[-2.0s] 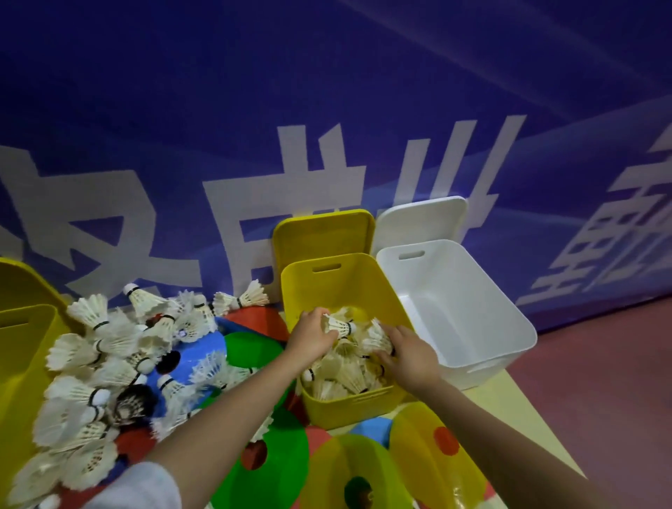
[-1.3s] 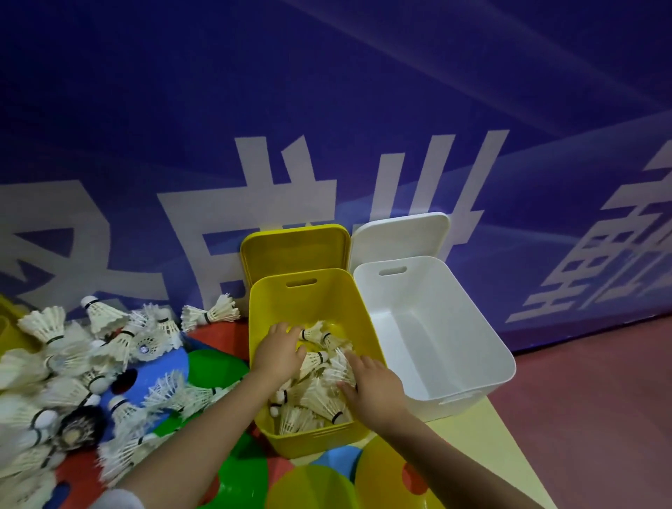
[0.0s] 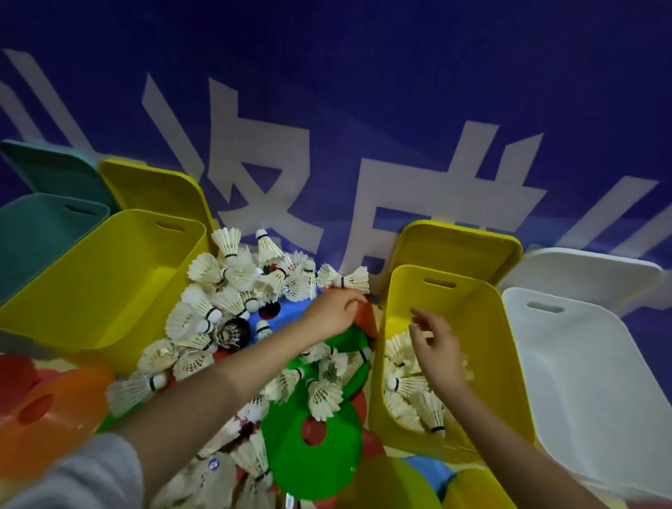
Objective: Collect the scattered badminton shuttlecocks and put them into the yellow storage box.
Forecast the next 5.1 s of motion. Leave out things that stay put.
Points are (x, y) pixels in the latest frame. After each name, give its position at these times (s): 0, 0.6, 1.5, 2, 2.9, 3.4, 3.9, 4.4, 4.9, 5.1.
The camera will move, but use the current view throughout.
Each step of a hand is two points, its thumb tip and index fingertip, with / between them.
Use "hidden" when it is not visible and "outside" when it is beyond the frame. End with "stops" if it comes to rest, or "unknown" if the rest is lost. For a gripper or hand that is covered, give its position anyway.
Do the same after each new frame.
white feather shuttlecock: hidden (266, 347) (247, 308) (294, 314) (440, 325) (444, 341) hidden hidden hidden hidden
white feather shuttlecock: hidden (296, 336) (307, 299) (348, 316) (509, 363) (490, 371) (432, 310) (400, 319) (406, 323) (406, 323)
left hand: (356, 299)/(367, 299) (254, 336)/(278, 330) (248, 317)/(263, 285) (291, 321)/(292, 297) (436, 328)/(436, 305) (439, 333)/(440, 322) (391, 298)/(386, 281) (390, 297)/(388, 279) (336, 278)/(340, 267) (271, 314)/(282, 300)
right hand: (411, 324)/(410, 309) (302, 346)/(325, 326) (311, 287)/(319, 291) (338, 308)/(348, 308) (489, 369)/(505, 348) (483, 380)/(499, 352) (432, 320)/(435, 305) (409, 320)/(417, 303) (403, 318)/(401, 295) (331, 350)/(332, 325)

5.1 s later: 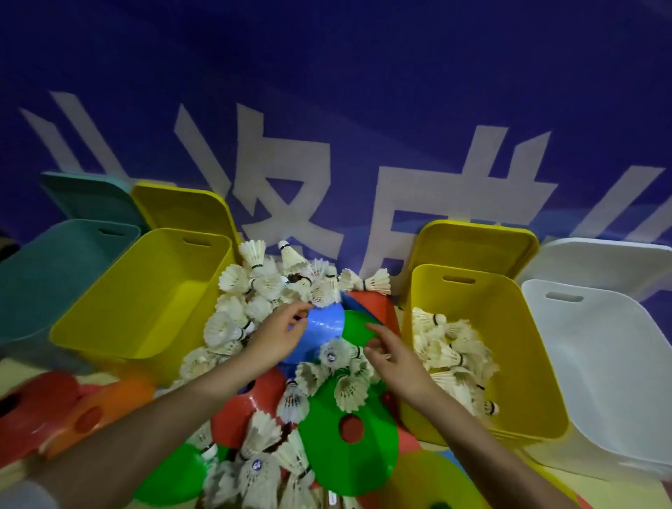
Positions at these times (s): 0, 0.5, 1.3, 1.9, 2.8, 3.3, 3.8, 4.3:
white feather shuttlecock: (336, 355) (336, 355) (343, 357) (385, 344) (462, 359) (461, 370) hidden hidden
white feather shuttlecock: (351, 390) (346, 388) (410, 377) (485, 368) hidden hidden hidden hidden
yellow storage box with shuttlecocks: (481, 352) (481, 352) (481, 352) (481, 352) (471, 357) (466, 357) (475, 357) (475, 357)
left hand: (304, 317)/(312, 304) (283, 379)/(285, 357) (337, 372)/(351, 345) (396, 349)/(392, 330) (464, 356)/(461, 336) (471, 356)/(460, 353) (359, 325)/(367, 320) (286, 382)/(288, 365)
right hand: (364, 347)/(363, 324) (323, 396)/(352, 367) (399, 383)/(428, 361) (470, 370)/(496, 353) (546, 355)/(543, 332) (546, 360)/(546, 333) (454, 347)/(448, 315) (328, 377)/(316, 351)

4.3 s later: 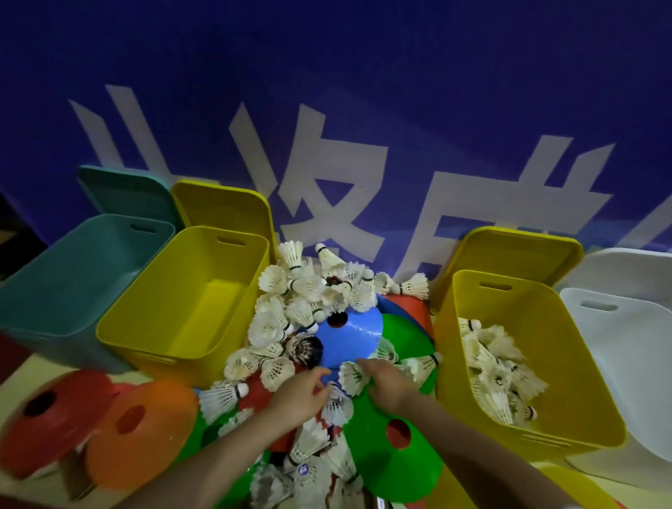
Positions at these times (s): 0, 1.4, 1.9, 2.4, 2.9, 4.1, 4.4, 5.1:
white feather shuttlecock: (336, 406) (416, 345) (490, 351) (493, 344) (476, 380) hidden hidden hidden
white feather shuttlecock: (354, 377) (547, 356) (530, 379) (546, 416) (546, 416) hidden hidden hidden
white feather shuttlecock: hidden (265, 330) (265, 330) (265, 330) (265, 330) (265, 330) (273, 320) (297, 331)
white feather shuttlecock: (419, 367) (419, 367) (419, 367) (419, 367) (419, 367) (406, 378) (400, 381) (418, 371)
left hand: (333, 385)/(332, 368) (425, 350)/(423, 325) (501, 355)/(493, 329) (505, 349)/(494, 325) (487, 367)/(487, 371) (315, 341)/(321, 328) (287, 329)/(281, 301) (301, 334)/(296, 316)
right hand: (373, 380)/(357, 354) (546, 367)/(551, 366) (540, 413)/(534, 393) (593, 362)/(590, 338) (600, 364)/(585, 340) (415, 363)/(410, 338) (411, 382)/(411, 361) (409, 372)/(431, 350)

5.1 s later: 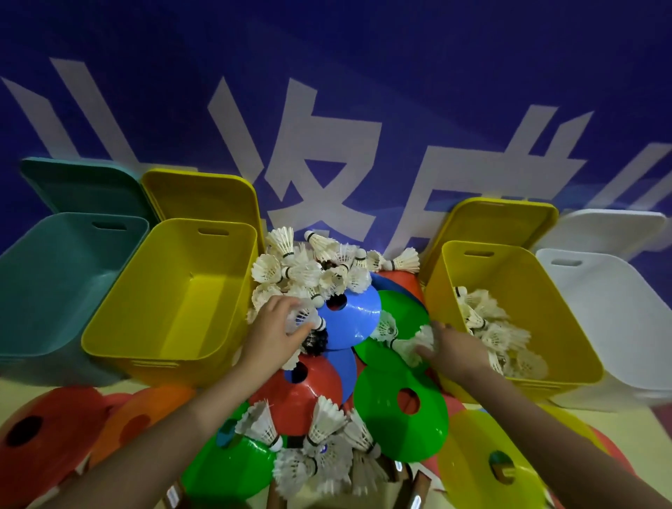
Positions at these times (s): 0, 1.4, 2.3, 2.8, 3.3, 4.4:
white feather shuttlecock: (303, 317) (476, 365) hidden hidden hidden hidden
white feather shuttlecock: (422, 341) (564, 329) (505, 285) (486, 293) (526, 294) hidden
left hand: (310, 320)/(302, 303) (497, 360)/(483, 348) (456, 293)/(444, 275) (453, 294)/(442, 274) (445, 289)/(439, 277) (325, 438)/(312, 396)
right hand: (415, 343)/(432, 320) (554, 329)/(562, 310) (506, 293)/(516, 278) (492, 295)/(488, 300) (496, 297)/(486, 285) (343, 438)/(355, 410)

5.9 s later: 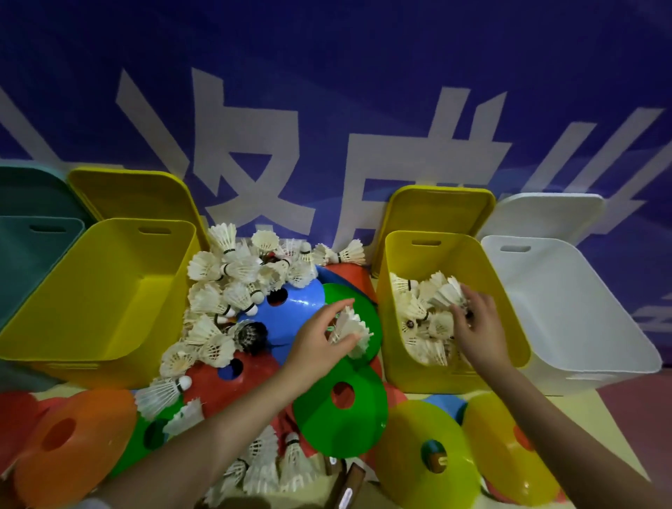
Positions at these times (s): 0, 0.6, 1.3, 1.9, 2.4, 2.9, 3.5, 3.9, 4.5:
white feather shuttlecock: (351, 330) (443, 334) hidden hidden hidden hidden hidden hidden hidden
white feather shuttlecock: (452, 295) (488, 305) (470, 318) (392, 280) (394, 284) hidden hidden hidden hidden
white feather shuttlecock: hidden hidden hidden (258, 442) (258, 442) (258, 442) (261, 448) (256, 426) (283, 349)
white feather shuttlecock: (296, 465) (296, 465) (296, 465) (296, 465) (296, 465) (296, 465) (284, 461) (299, 438) (339, 333)
left hand: (358, 333)/(355, 299) (452, 344)/(442, 318) (410, 295)/(401, 269) (388, 291)/(383, 272) (389, 290)/(385, 273) (321, 298)/(325, 287) (257, 466)/(270, 415) (257, 435)/(258, 401) (289, 358)/(280, 321)
right hand: (454, 306)/(461, 285) (498, 316)/(495, 301) (478, 321)/(477, 305) (401, 279)/(402, 274) (399, 293)/(399, 279) (376, 292)/(371, 279) (276, 465)/(295, 447) (292, 448)/(309, 420) (336, 345)/(349, 316)

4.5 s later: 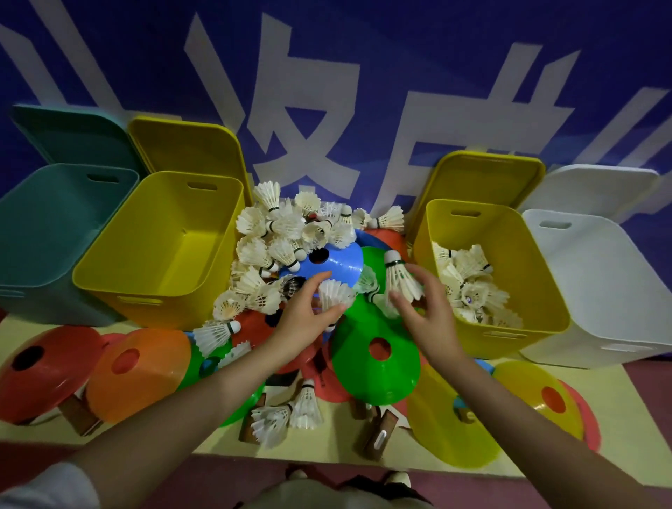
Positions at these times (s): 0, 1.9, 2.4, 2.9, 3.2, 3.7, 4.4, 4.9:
white feather shuttlecock: (335, 297) (459, 249) (448, 249) hidden hidden hidden hidden hidden
white feather shuttlecock: (400, 278) (531, 267) (491, 285) hidden hidden hidden hidden hidden
white feather shuttlecock: (270, 424) (270, 424) (270, 424) (270, 424) (270, 424) (279, 414) (285, 388) (411, 293)
white feather shuttlecock: (306, 407) (306, 407) (306, 407) (306, 407) (306, 407) (308, 396) (322, 379) (490, 288)
left hand: (342, 304)/(333, 271) (464, 264)/(467, 244) (436, 257)/(429, 238) (409, 262)/(406, 248) (316, 322)/(320, 311) (284, 435)/(283, 393) (294, 401)/(297, 373) (423, 288)/(419, 283)
right hand: (392, 292)/(403, 268) (523, 272)/(528, 261) (484, 286)/(479, 282) (468, 259)/(462, 245) (368, 332)/(362, 316) (290, 410)/(309, 401) (320, 383)/(326, 363) (492, 292)/(496, 279)

